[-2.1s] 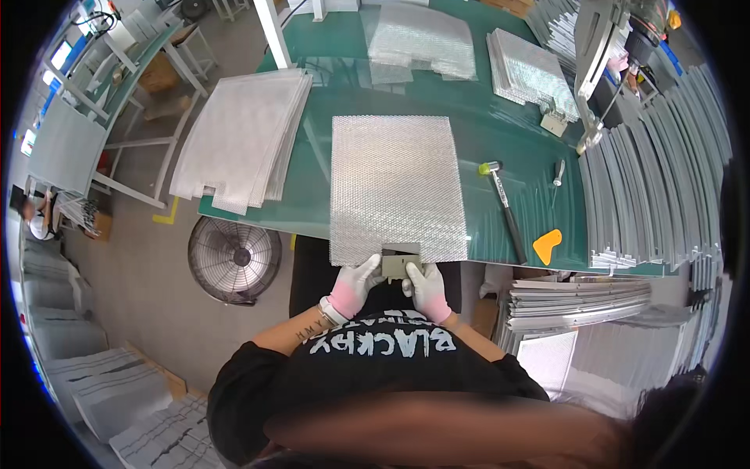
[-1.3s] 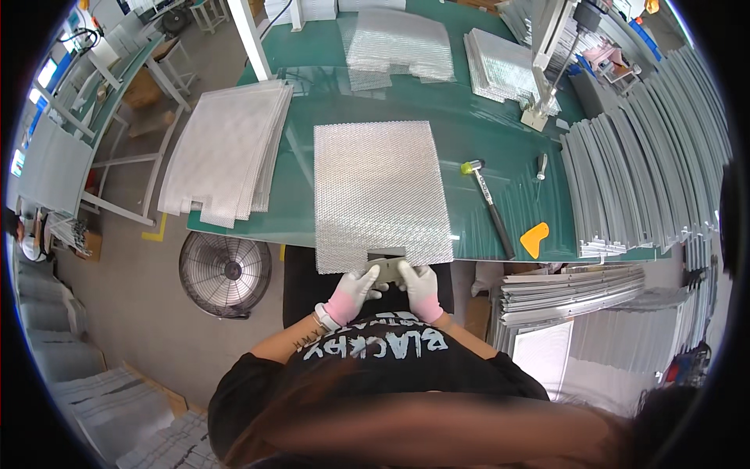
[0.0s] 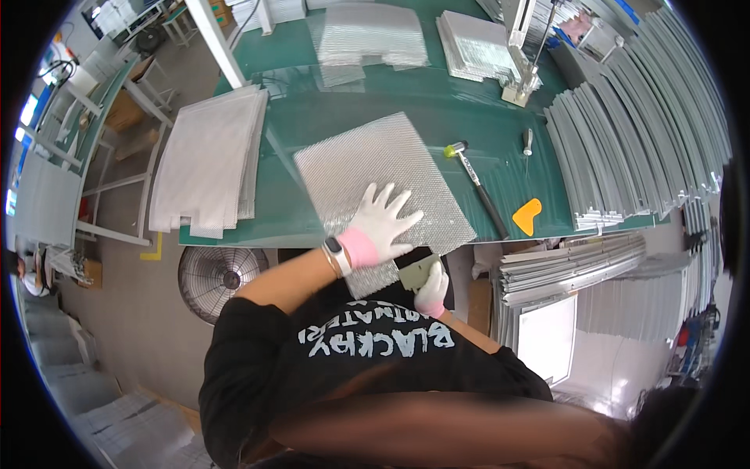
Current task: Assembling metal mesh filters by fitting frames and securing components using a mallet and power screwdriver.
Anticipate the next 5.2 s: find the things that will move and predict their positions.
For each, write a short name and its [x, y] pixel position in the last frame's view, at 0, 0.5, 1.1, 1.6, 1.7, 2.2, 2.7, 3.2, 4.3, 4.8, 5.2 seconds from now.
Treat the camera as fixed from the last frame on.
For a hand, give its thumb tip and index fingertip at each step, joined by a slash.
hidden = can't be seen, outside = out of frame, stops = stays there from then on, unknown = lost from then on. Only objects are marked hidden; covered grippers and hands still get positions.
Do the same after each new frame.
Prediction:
silver metal mesh panel: [381, 197] [382, 200] [385, 201] [383, 203] [384, 205] [381, 205] [382, 204] [382, 203] [372, 213] [376, 207] [385, 166]
grey plastic latch: [417, 273] [421, 271] [419, 274] [413, 265] [415, 269] [414, 273] [411, 272] [412, 268] [408, 271] [409, 263] [398, 225]
left hand: [410, 246]/[420, 211] [414, 248]/[421, 214] [412, 250]/[422, 216] [410, 247]/[420, 214] [410, 249]/[419, 217] [410, 250]/[417, 218] [427, 244]/[416, 216] [427, 244]/[426, 205] [409, 255]/[416, 219] [406, 250]/[417, 217] [388, 236]/[396, 194]
right hand: [433, 263]/[421, 257] [435, 260]/[422, 269] [427, 259]/[414, 267] [429, 251]/[417, 257] [431, 255]/[418, 262] [428, 261]/[414, 264] [422, 259]/[410, 267] [427, 255]/[412, 260] [417, 249]/[410, 250] [410, 242]/[396, 245] [495, 254]/[497, 252]

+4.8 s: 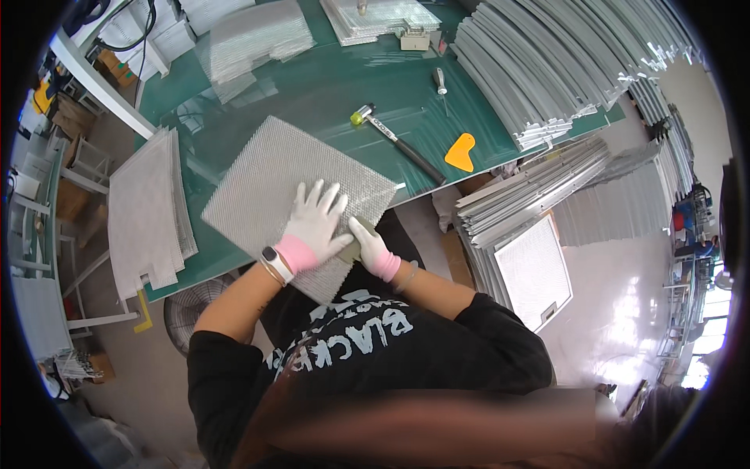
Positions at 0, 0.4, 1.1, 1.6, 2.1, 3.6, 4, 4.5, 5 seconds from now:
silver metal mesh panel: [299, 202] [294, 159] [284, 156] [284, 156] [284, 156] [282, 191] [286, 214] stops
grey plastic latch: [354, 243] [325, 211] [304, 205] [304, 205] [304, 205] [325, 232] [339, 256] [343, 258] [345, 257]
aluminium frame strip: hidden hidden [433, 220] [319, 289] [388, 300] [392, 273] stops
left hand: [345, 231]/[343, 195] [323, 224]/[315, 182] [386, 250]/[391, 231] [135, 324]/[163, 308] [259, 267]/[245, 252] [329, 249]/[314, 223] [333, 267]/[329, 243] [329, 236]/[329, 206] [330, 237]/[328, 207]
right hand: [348, 222]/[338, 230] [448, 201]/[449, 199] [328, 289]/[316, 282] [552, 184]/[535, 181] [372, 105]/[364, 111] [323, 251]/[322, 237] [343, 236]/[340, 236] [350, 236]/[343, 233] [351, 237]/[348, 229]

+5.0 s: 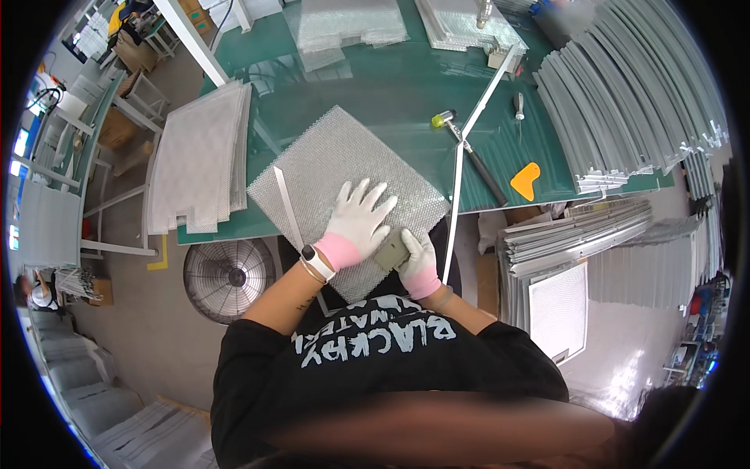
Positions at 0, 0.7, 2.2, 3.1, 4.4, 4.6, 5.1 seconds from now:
silver metal mesh panel: [347, 199] [347, 194] [333, 126] [336, 129] [325, 103] [299, 36] outside
grey plastic latch: [393, 251] [384, 247] [340, 174] [345, 179] [354, 228] [330, 197] [341, 87]
aluminium frame strip: [445, 279] [445, 279] [446, 302] [447, 303] [428, 382] [426, 398] [409, 250]
left hand: [386, 228]/[392, 198] [383, 224]/[390, 194] [395, 154]/[398, 153] [402, 175]/[409, 166] [245, 252]/[237, 228] [205, 224]/[198, 197] [242, 112]/[235, 96]
right hand: [404, 233]/[403, 225] [399, 225]/[385, 231] [431, 209]/[424, 186] [409, 142]/[415, 124] [447, 196]/[438, 163] [458, 152]/[452, 115] [461, 72]/[468, 78]

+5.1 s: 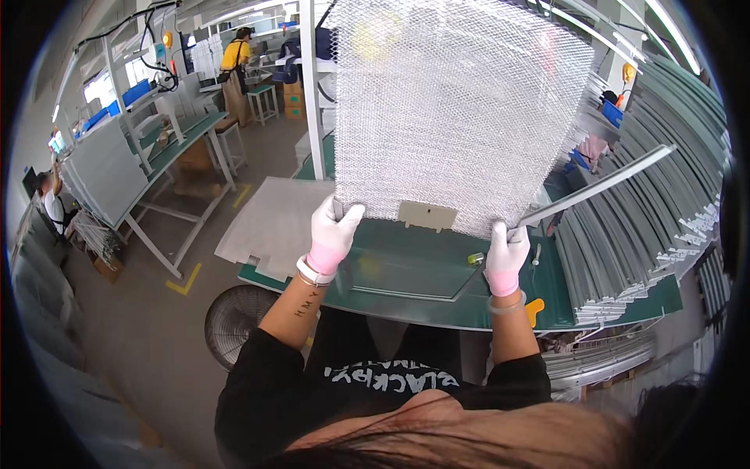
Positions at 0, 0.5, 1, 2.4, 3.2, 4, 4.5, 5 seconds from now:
silver metal mesh panel: [448, 117] [425, 216] [419, 251] [426, 264] [415, 282] [407, 335] [407, 341] [415, 255]
grey plastic latch: [427, 216] [410, 277] [407, 285] hidden [406, 259] [399, 283] hidden hidden
aluminium frame strip: [452, 298] [456, 300] [454, 294] [480, 259] [446, 255] [447, 276] [442, 280] [474, 245]
left hand: [361, 208]/[358, 195] [364, 263]/[366, 242] [358, 248]/[359, 231] [352, 271]/[362, 258] [306, 299]/[370, 287] [350, 312]/[369, 297] [415, 312]/[430, 297] [327, 247]/[361, 243]
right hand: [495, 222]/[498, 226] [476, 262]/[476, 244] [481, 253]/[481, 245] [518, 259]/[508, 261] [501, 271]/[492, 275] [505, 332]/[490, 332] [502, 334]/[493, 334] [488, 247]/[484, 250]

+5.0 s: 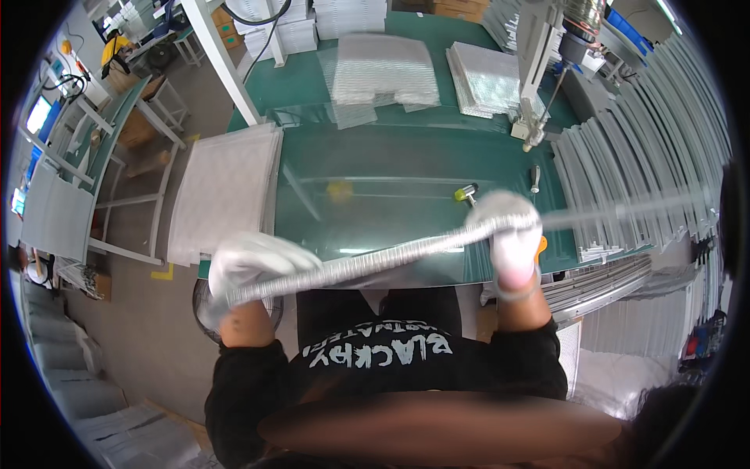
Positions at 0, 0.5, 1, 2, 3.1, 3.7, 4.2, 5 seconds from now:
silver metal mesh panel: [381, 260] [387, 280] [400, 325] [387, 242] [366, 202] [364, 198] [359, 201] [341, 218]
grey plastic latch: hidden hidden [371, 259] hidden [362, 247] [357, 249] [356, 250] [344, 269]
aluminium frame strip: [469, 234] [425, 232] [426, 238] [462, 222] [424, 244] [422, 247] [424, 251] [413, 266]
left hand: [256, 284]/[299, 260] [303, 324]/[308, 305] [338, 309]/[353, 280] [320, 259]/[311, 251] [265, 204]/[267, 184] [251, 174]/[256, 160] [265, 179]/[262, 167] [274, 180]/[221, 157]
right hand: [487, 220]/[481, 223] [493, 246]/[484, 251] [501, 312]/[498, 304] [501, 206]/[488, 211] [480, 159]/[475, 158] [466, 157]/[468, 160] [473, 158]/[477, 108] [395, 185]/[339, 158]

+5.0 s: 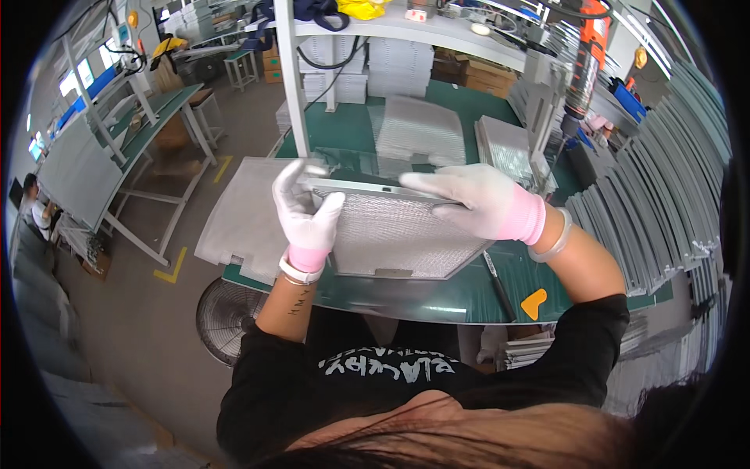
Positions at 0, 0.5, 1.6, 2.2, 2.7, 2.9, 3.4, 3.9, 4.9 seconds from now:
silver metal mesh panel: [398, 232] [395, 229] [386, 215] [415, 216] [417, 216] [412, 217] [414, 210] stops
grey plastic latch: [393, 273] [386, 274] hidden hidden hidden hidden [357, 189] [358, 189] [366, 187]
aluminium frame strip: [448, 277] [437, 279] [373, 191] [401, 167] [403, 166] [396, 170] [400, 159] stops
mallet with yellow-green tip: [495, 279] [495, 279] [498, 282] [629, 245] [546, 266] [509, 277] [509, 265] [509, 265] hidden
orange power screwdriver with screw feeder: [579, 80] [579, 80] [579, 80] [579, 80] [579, 80] [579, 80] [569, 100] [576, 126] [555, 130]
left hand: [345, 195]/[308, 164] [337, 182]/[320, 162] [489, 238]/[503, 238] [508, 234]/[517, 193] [506, 236]/[516, 195] [506, 241]/[506, 218] [509, 224]/[495, 223] [508, 228]/[503, 218] [507, 232]/[505, 217]
right hand: [442, 213]/[410, 185] [443, 203]/[406, 176] [493, 300]/[504, 285] [612, 285]/[629, 244] [539, 299]/[545, 265] [508, 294]/[514, 270] [576, 61]/[571, 57] [626, 108]/[618, 95] [567, 124]/[526, 91]

